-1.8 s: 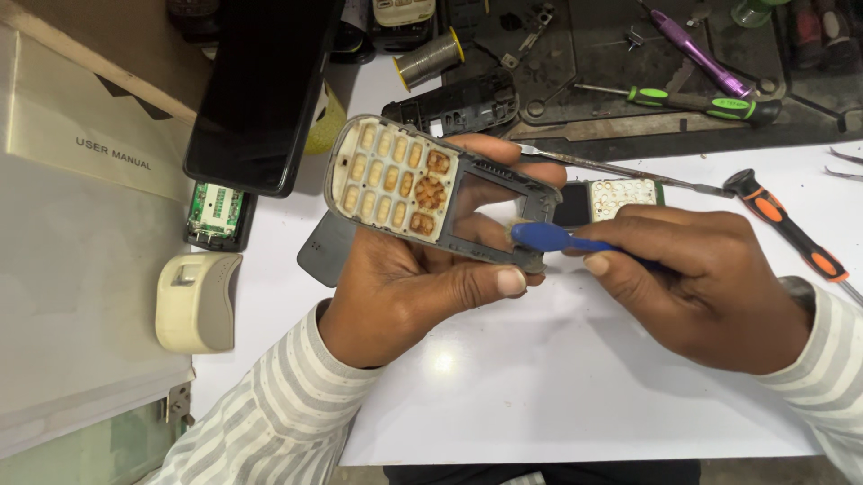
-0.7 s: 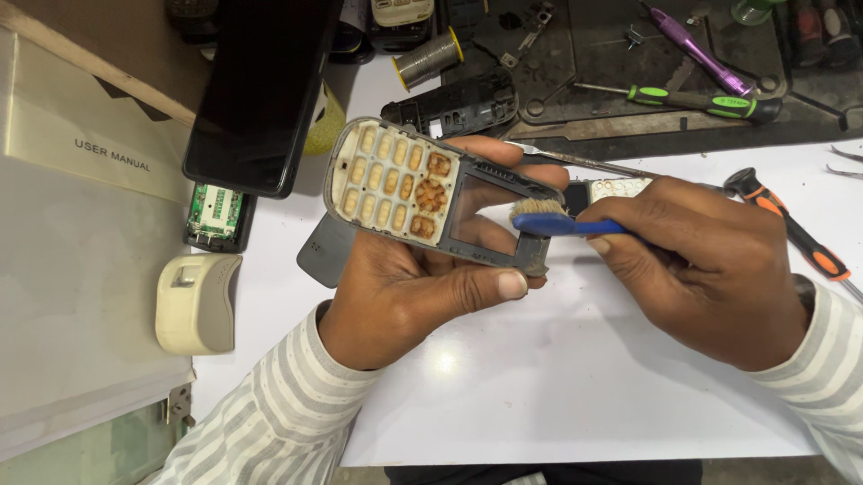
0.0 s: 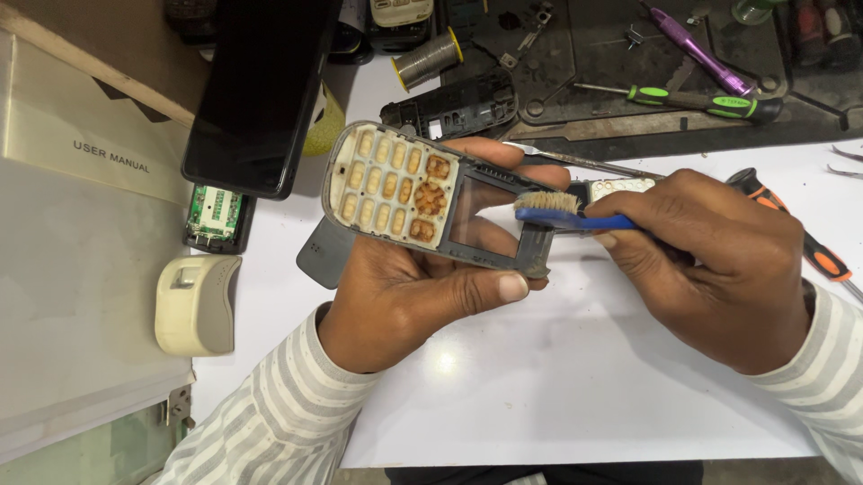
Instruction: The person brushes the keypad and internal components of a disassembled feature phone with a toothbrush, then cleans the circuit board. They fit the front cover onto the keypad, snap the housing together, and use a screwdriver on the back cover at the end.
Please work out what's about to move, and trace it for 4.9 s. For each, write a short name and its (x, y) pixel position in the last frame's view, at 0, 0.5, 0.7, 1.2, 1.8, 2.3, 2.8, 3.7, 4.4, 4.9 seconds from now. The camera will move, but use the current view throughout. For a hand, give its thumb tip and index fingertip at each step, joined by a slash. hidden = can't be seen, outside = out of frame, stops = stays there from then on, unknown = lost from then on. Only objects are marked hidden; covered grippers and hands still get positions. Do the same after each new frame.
blue toothbrush: (620, 222) (614, 236) (615, 238) (621, 231) (613, 260) (626, 229) (601, 258) (605, 220) (615, 209) (615, 209)
phone front cover with keypad: (442, 201) (442, 200) (443, 200) (442, 199) (443, 199) (444, 198) (441, 198) (473, 190) (524, 226) (535, 239)
left hand: (521, 278)/(504, 161) (522, 276)/(506, 159) (523, 274)/(506, 157) (522, 276)/(505, 156) (519, 276)/(503, 159) (521, 276)/(504, 157) (523, 275)/(500, 162) (529, 280)/(520, 158) (529, 316)/(575, 226) (514, 299)/(582, 234)
right hand: (599, 235)/(600, 206) (594, 254)/(592, 220) (592, 256)/(589, 224) (594, 254)/(592, 220) (587, 278)/(571, 249) (599, 244)/(603, 215) (588, 270)/(578, 260) (593, 237)/(596, 214) (603, 220)/(606, 200) (601, 222)/(597, 206)

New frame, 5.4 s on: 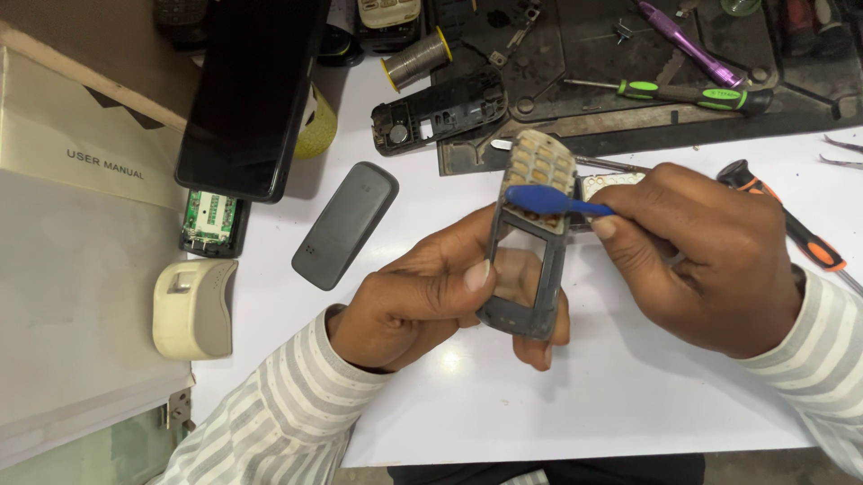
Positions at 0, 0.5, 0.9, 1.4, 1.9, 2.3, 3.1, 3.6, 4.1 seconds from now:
blue toothbrush: (608, 210) (659, 149) (661, 135) (697, 109) (647, 154) (622, 176) (635, 155) (650, 142) (632, 172)
phone front cover with keypad: (530, 232) (531, 223) (514, 214) (507, 211) (522, 226) (546, 241) (539, 230) (518, 208) (493, 191)
left hand: (481, 266)/(564, 214) (447, 200)/(546, 225) (440, 177)/(536, 193) (424, 166)/(516, 199) (456, 173)/(539, 217) (491, 186)/(543, 256) (462, 180)/(538, 214) (434, 170)/(517, 202) (410, 163)/(501, 170)
right hand: (596, 221)/(597, 203) (642, 158)/(640, 128) (661, 144)/(671, 115) (708, 120)/(698, 96) (655, 155)/(649, 138) (619, 188)/(630, 154) (642, 167)/(664, 145) (651, 150)/(671, 134) (632, 183)/(639, 161)

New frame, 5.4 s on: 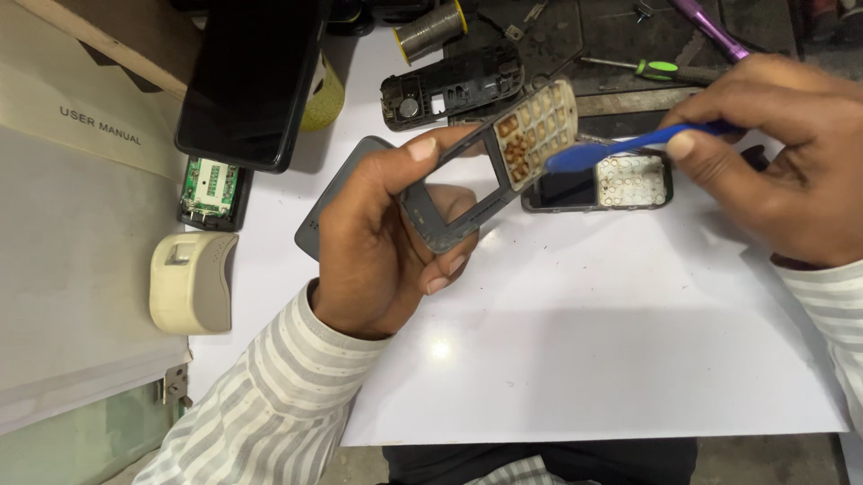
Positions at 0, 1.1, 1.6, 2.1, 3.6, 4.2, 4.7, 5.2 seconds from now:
blue toothbrush: (665, 136) (672, 105) (753, 38) (765, 81) stops
phone front cover with keypad: (494, 164) (496, 158) (467, 124) (477, 113) (442, 256) (460, 253) (443, 258) (518, 234)
green phone circuit board with screen: (597, 182) (597, 182) (597, 182) (597, 182) (617, 260) (602, 218) (592, 201) (652, 134)
left hand: (415, 145)/(507, 136) (401, 140)/(507, 142) (385, 127)/(483, 127) (432, 148)/(469, 141) (425, 190)/(458, 210) (454, 217)/(455, 211) (411, 170)/(449, 179) (487, 182)/(482, 193)
right hand: (660, 140)/(670, 126) (671, 116)/(685, 103) (766, 71)/(764, 66) (688, 148)/(698, 97) (616, 303)/(621, 216) (596, 262)/(607, 186) (592, 231)/(605, 166) (709, 115)/(626, 132)

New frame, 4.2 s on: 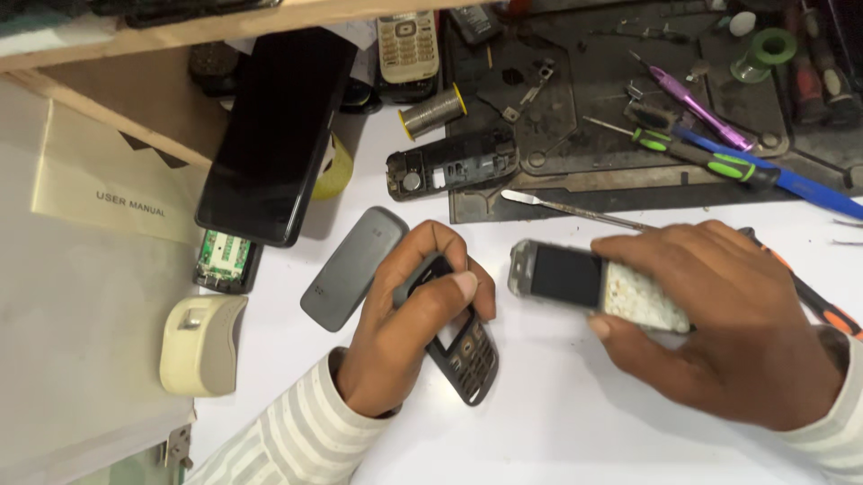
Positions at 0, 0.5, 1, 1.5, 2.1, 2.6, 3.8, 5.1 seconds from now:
phone front cover with keypad: (454, 335) (439, 338) (513, 312) (543, 327) (545, 325) (545, 325) (545, 325) (562, 332)
green phone circuit board with screen: (603, 286) (594, 266) (651, 204) (652, 202) (624, 267) (586, 301) (632, 278) (593, 291)
left hand: (456, 286)/(458, 276) (415, 239)/(452, 245) (489, 250)/(485, 256) (499, 334)/(517, 238) (506, 341)/(488, 212) (510, 340)/(489, 199) (556, 342)/(528, 197) (516, 332)/(504, 191)
right hand: (599, 327)/(607, 253) (596, 295)/(606, 232) (705, 191)/(627, 199) (703, 196)/(617, 207) (617, 304)/(626, 233) (588, 341)/(581, 260) (678, 247)/(613, 277) (612, 337)/(617, 266)

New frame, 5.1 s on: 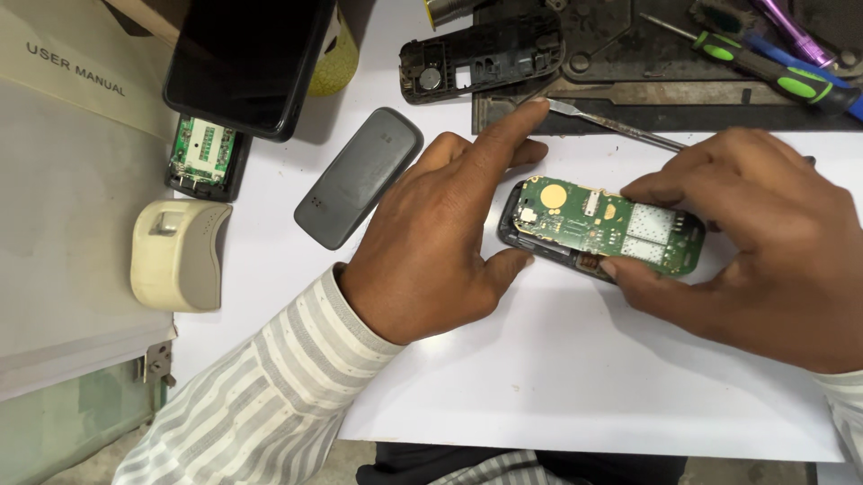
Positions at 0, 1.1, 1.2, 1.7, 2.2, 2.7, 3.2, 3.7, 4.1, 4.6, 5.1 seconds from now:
phone front cover with keypad: (580, 261) (588, 261) (588, 259) (594, 255) (591, 248) (585, 260) (583, 249) (583, 248) (595, 229) (595, 253) (595, 252)
green phone circuit board with screen: (608, 225) (590, 230) (592, 225) (598, 218) (597, 209) (588, 220) (584, 212) (584, 209) (601, 190) (597, 221) (598, 221)
left hand: (523, 263)/(535, 96) (536, 249)/(538, 113) (534, 247)/(537, 115) (553, 232)/(529, 128) (542, 217)/(536, 148) (553, 224)/(547, 176) (547, 213)/(532, 174) (548, 219)/(543, 179) (533, 231)/(532, 129) (545, 264)/(539, 179) (551, 238)/(524, 188)
right hand: (621, 273)/(639, 198) (599, 285)/(614, 199) (602, 278)/(616, 192) (599, 274)/(630, 190) (637, 233)/(621, 188) (628, 245)/(613, 206) (635, 238)/(620, 210) (637, 227)/(614, 201) (656, 207)/(635, 187) (661, 158)/(680, 96) (527, 96)/(524, 13)

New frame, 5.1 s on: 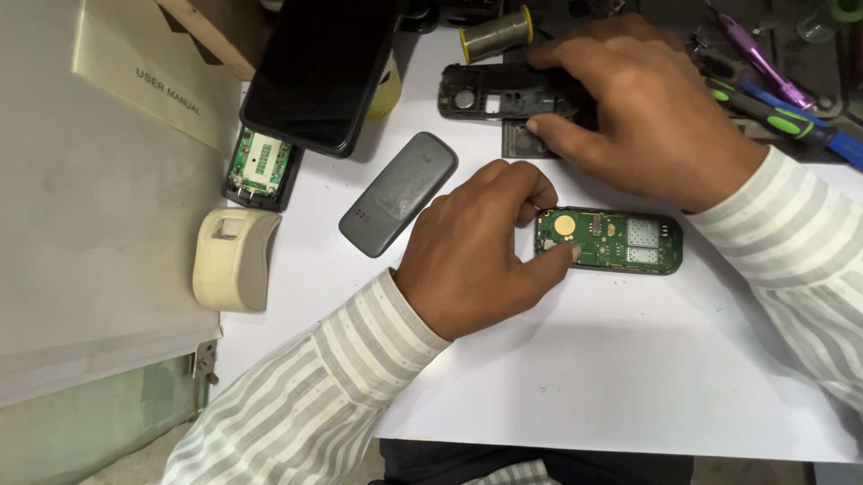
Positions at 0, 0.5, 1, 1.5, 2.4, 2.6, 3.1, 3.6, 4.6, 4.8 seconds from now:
phone front cover with keypad: (607, 268) (603, 268) (603, 268) (603, 268) (572, 223) (572, 226) (584, 230) (584, 223) (599, 213) (587, 225)
green phone circuit board with screen: (608, 240) (605, 242) (605, 242) (605, 242) (580, 207) (583, 208) (583, 206) (557, 165) hidden hidden
black inner rear phone housing: (515, 92) (602, 136) (585, 158) (636, 107) (681, 141) (669, 151) (608, 204) (604, 199) (619, 185) (606, 196)
left hand: (562, 256)/(537, 210) (557, 192)/(547, 160) (552, 180)/(548, 191) (554, 263)/(547, 144) (534, 209)/(536, 123) (538, 210)/(544, 123) (559, 218)/(550, 125) (567, 228)/(557, 130) (577, 229)/(564, 130) (572, 207)/(568, 146)
right hand: (539, 128)/(539, 58) (686, 133)/(607, 167) (606, 223)/(635, 137) (646, 188)/(672, 102) (752, 185)/(656, 162) (740, 200)/(654, 172) (639, 267)/(625, 188) (631, 273)/(617, 193) (615, 258)/(657, 168) (598, 266)/(651, 183)

